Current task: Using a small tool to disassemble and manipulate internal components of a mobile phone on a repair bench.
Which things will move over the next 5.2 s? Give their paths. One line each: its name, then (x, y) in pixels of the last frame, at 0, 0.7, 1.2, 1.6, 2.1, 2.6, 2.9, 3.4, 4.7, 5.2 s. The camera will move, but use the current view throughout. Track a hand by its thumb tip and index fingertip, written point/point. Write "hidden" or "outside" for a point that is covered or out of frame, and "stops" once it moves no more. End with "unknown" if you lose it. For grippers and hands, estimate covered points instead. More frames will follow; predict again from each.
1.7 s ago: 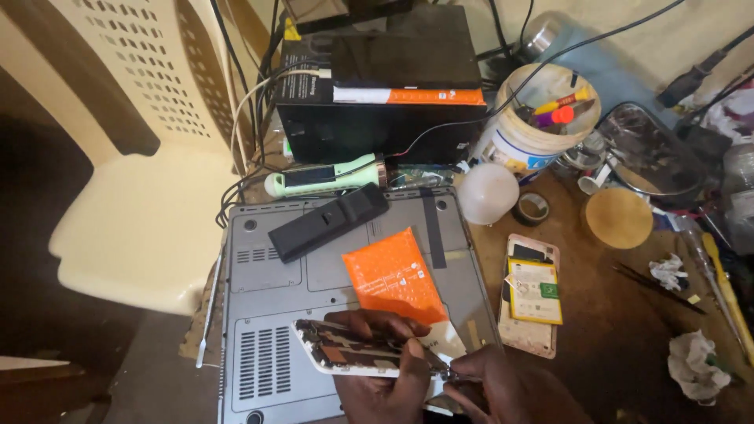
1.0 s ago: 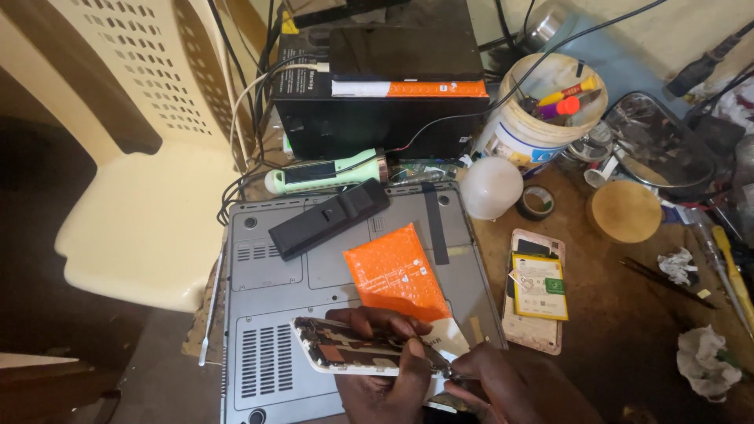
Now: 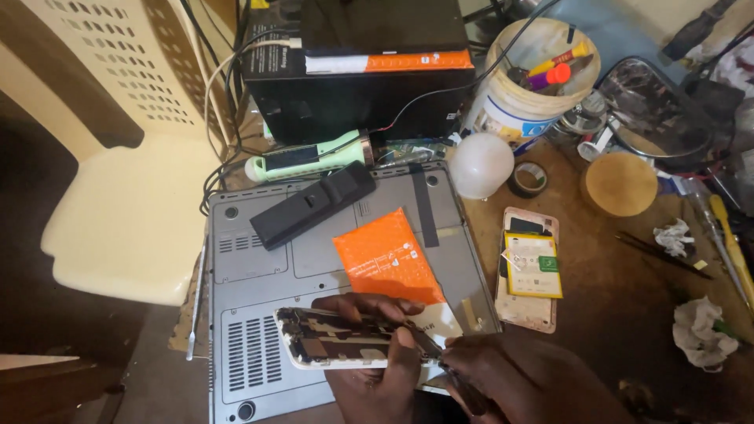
small metal tool: (459, 383) (458, 375) (462, 369) (462, 370) (464, 367) (464, 367) (465, 367) (467, 368) (462, 375) (458, 380)
right hand: (457, 393)/(448, 357) (459, 393)/(460, 358) (459, 390)/(464, 359) (458, 390)/(470, 362) (460, 389)/(472, 357) (461, 391)/(470, 356) (461, 391)/(470, 354) (458, 387)/(471, 359) (464, 393)/(464, 359) (457, 393)/(455, 358)

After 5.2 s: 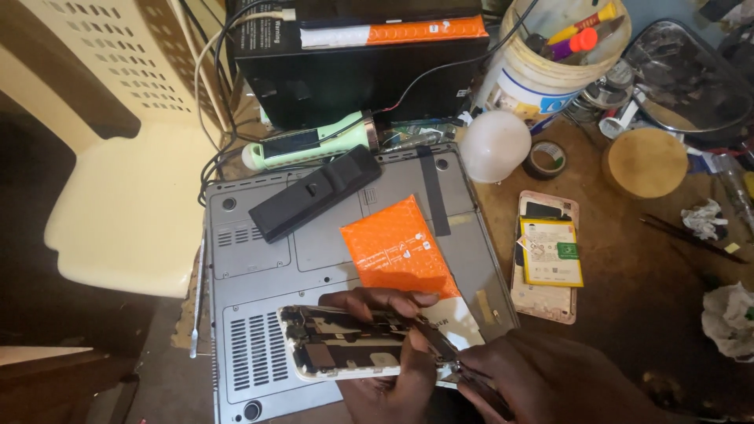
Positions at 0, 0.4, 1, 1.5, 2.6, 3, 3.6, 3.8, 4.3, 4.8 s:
opened white-edged phone chassis: (365, 344) (364, 347) (362, 348) (361, 346) (362, 342) (363, 338) (367, 334) (369, 339) (374, 331) (365, 330)
small metal tool: (471, 379) (468, 379) (465, 380) (467, 375) (467, 373) (462, 372) (454, 368) (462, 366) (494, 356) (478, 385)
right hand: (470, 392)/(468, 357) (467, 396)/(460, 358) (463, 384)/(433, 342) (463, 383)/(478, 364) (461, 396)/(465, 366) (453, 396)/(464, 371) (473, 392)/(440, 360) (478, 384)/(459, 358) (499, 382)/(483, 341) (477, 392)/(458, 355)

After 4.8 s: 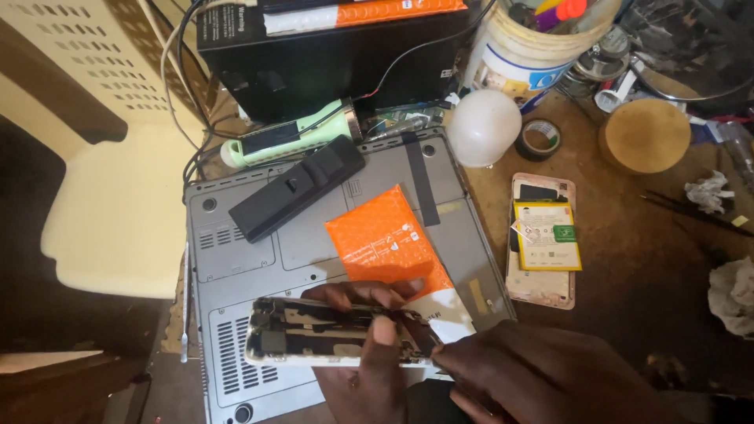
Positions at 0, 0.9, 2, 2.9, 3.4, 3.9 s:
opened white-edged phone chassis: (337, 333) (336, 337) (344, 333) (347, 340) (356, 339) (373, 333)
small metal tool: (462, 383) (455, 387) hidden outside (559, 333) hidden
black smartphone: (312, 4) (312, 4) outside outside stops
left hand: (386, 320)/(350, 310) (379, 322)/(349, 310) (377, 316)/(343, 301) (383, 326)/(349, 317) (394, 320)/(355, 305) (400, 319)/(304, 278)
right hand: (461, 389)/(439, 353) (454, 394)/(437, 359) (357, 4)/outside (748, 169)/(690, 109) (544, 370)/(536, 309) (659, 281)/(683, 243)

